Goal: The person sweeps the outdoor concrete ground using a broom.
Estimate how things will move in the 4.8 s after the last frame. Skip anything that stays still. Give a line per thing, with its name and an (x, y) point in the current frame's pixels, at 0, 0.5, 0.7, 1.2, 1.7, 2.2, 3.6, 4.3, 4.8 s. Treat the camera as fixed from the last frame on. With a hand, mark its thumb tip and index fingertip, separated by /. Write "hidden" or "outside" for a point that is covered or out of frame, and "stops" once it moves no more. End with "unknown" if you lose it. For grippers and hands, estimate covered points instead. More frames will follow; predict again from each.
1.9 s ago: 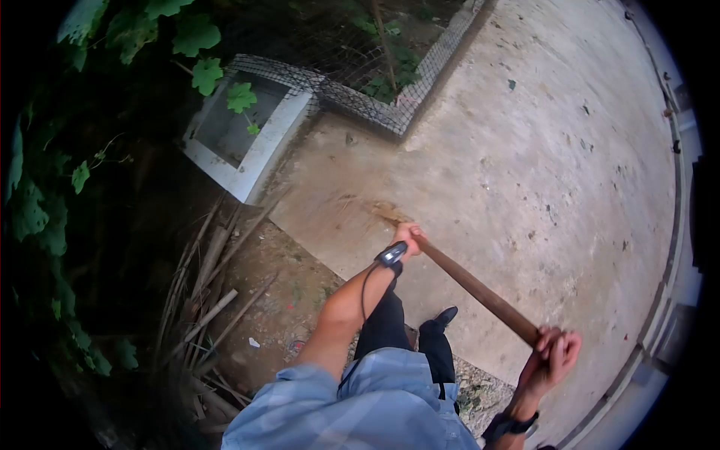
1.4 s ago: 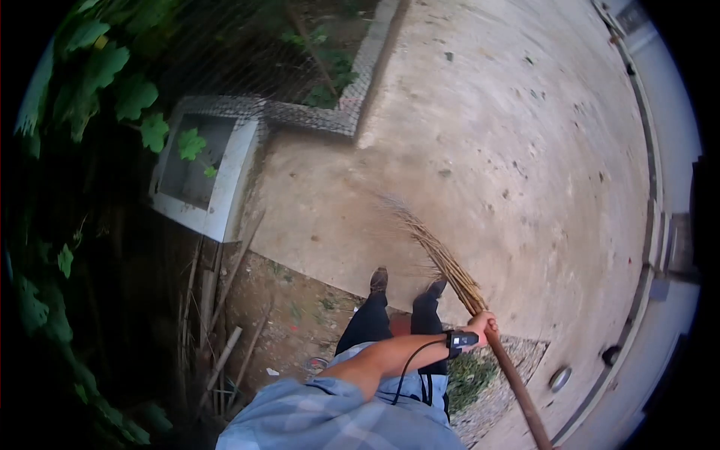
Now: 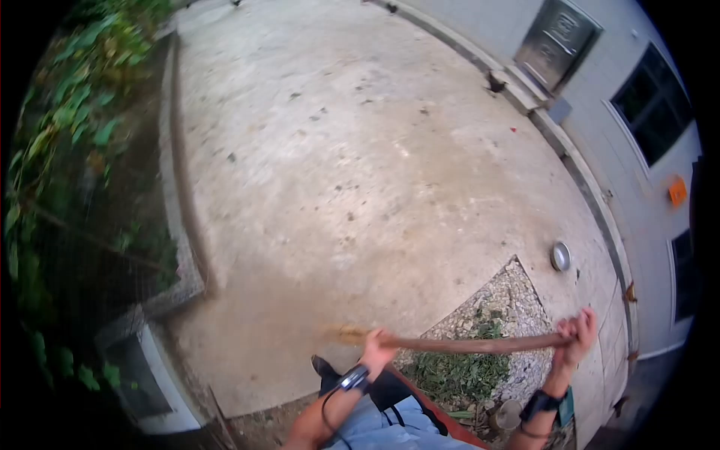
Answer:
twig broom with wooden handle: (405, 343) (340, 379) (359, 337) (410, 171) (408, 252) (413, 202) (340, 368) (252, 183) (231, 314)
left hand: (382, 328)/(381, 334) (321, 392)/(322, 392) (342, 351)/(344, 352) (411, 175)/(410, 178) (387, 266)/(386, 270) (396, 213)/(397, 219) (361, 371)/(354, 365) (260, 177)/(255, 175) (251, 309)/(246, 309)
right hand: (582, 314)/(583, 308) (399, 307)/(395, 305) (445, 246)/(442, 244) (533, 207)/(527, 205) (529, 178)/(527, 180) (528, 167)/(529, 175) outside (258, 288)/(259, 286) (98, 406)/(104, 414)

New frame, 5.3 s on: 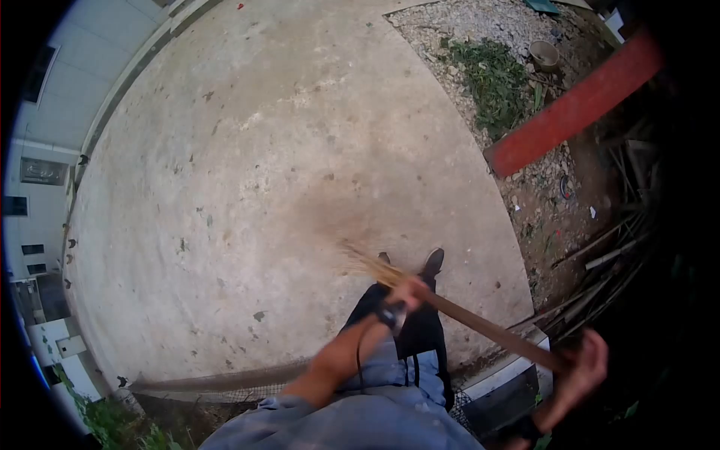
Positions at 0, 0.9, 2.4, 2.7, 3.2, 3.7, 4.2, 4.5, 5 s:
twig broom with wooden handle: (433, 299) (517, 254) (443, 13) (386, 17) (365, 8) outside outside outside outside
left hand: (421, 292)/(420, 287) (503, 230)/(497, 234) (447, 33)/(444, 35) (379, 50)/(380, 51) (357, 20)/(355, 22) outside (313, 9)/(311, 9) outside outside
right hand: (588, 347)/(588, 339) (625, 351)/(626, 346) outside outside outside outside outside outside outside

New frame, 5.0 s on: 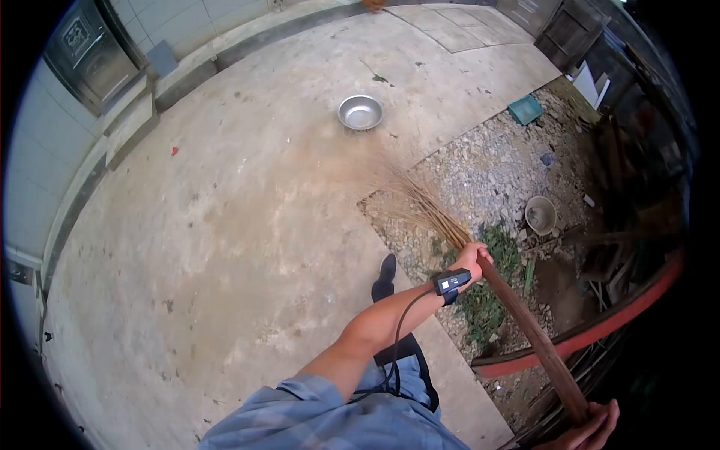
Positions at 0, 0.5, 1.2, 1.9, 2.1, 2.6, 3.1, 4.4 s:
twig broom with wooden handle: (486, 267) (379, 179) (354, 136) (349, 89) (363, 86) (401, 63) (405, 36) (432, 25)
left hand: (483, 243)/(477, 249) (355, 209)/(353, 212) (341, 161)/(336, 164) (336, 112)/(330, 113) (350, 101)/(344, 103) (388, 80)/(383, 79) (376, 58)/(373, 57) (414, 51)/(408, 48)
right hand: (615, 406)/(618, 393) (501, 122)/(494, 115) (499, 105)/(496, 103) (496, 91)/(495, 90) (513, 103)/(513, 103) (530, 95)/(530, 94) (506, 55)/(504, 54) (508, 23)/(509, 25)

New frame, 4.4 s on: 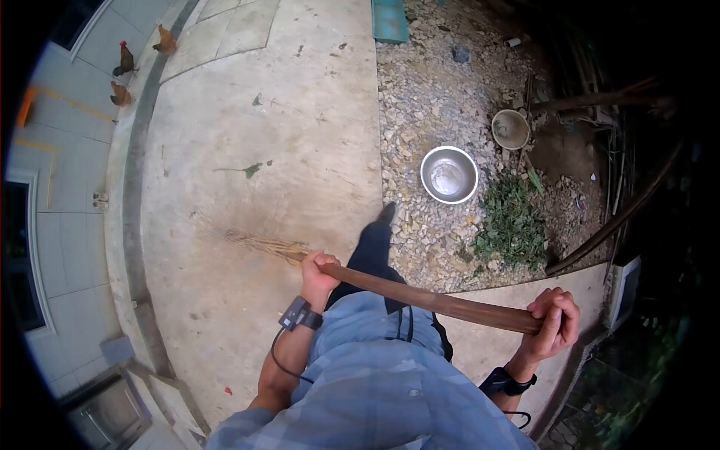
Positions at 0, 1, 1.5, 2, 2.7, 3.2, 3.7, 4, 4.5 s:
twig broom with wooden handle: (340, 273) (227, 201) (310, 139) (396, 78) (328, 30) outside (394, 2) (410, 31) outside
left hand: (320, 250)/(314, 261) (237, 211)/(234, 218) (336, 142)/(330, 147) (421, 93)/(412, 96) (329, 61)/(327, 62) (450, 5)/(446, 6) (392, 34)/(391, 35) (388, 75)/(390, 75) outside
right hand: (558, 308)/(556, 297) (360, 98)/(357, 96) (471, 145)/(475, 139) (630, 181)/(627, 175) outside outside outside outside outside

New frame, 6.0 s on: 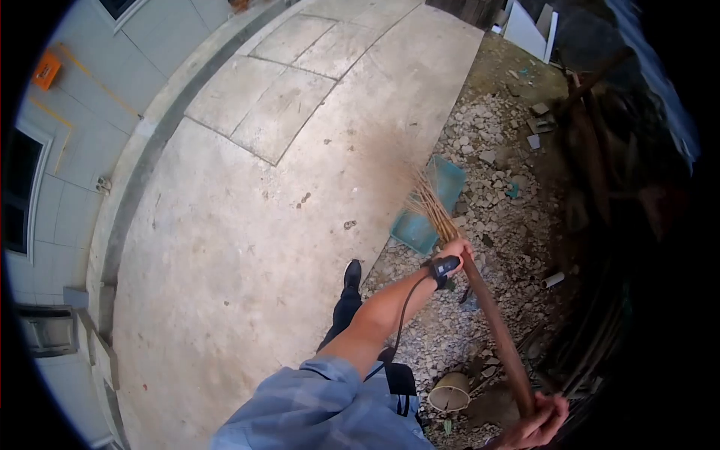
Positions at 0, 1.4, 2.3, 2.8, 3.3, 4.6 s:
twig broom with wooden handle: (467, 264) (413, 121) (502, 43) (425, 31) (444, 20) outside
left hand: (468, 242)/(467, 247) (402, 156)/(402, 159) (501, 63)/(499, 62) (411, 68)/(411, 66) (426, 37)/(429, 36) (451, 6)/(450, 6)
right hand: (557, 401)/(559, 394) (545, 85)/(540, 85) (596, 43)/(596, 45) (497, 6)/(494, 5) (531, 18)/(530, 20) outside

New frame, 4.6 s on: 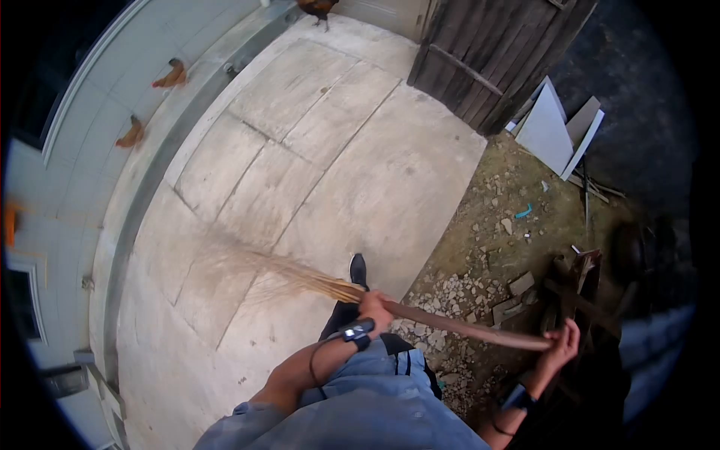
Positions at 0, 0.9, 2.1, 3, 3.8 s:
twig broom with wooden handle: (391, 307) (425, 191) (355, 50) (419, 3) (446, 21)
left hand: (379, 291)/(376, 295) (404, 212)/(403, 212) (359, 80)/(358, 82) (427, 25)/(425, 27) (441, 30)/(441, 31)
right hand: (566, 328)/(567, 321) (565, 155)/(561, 155) outside outside outside

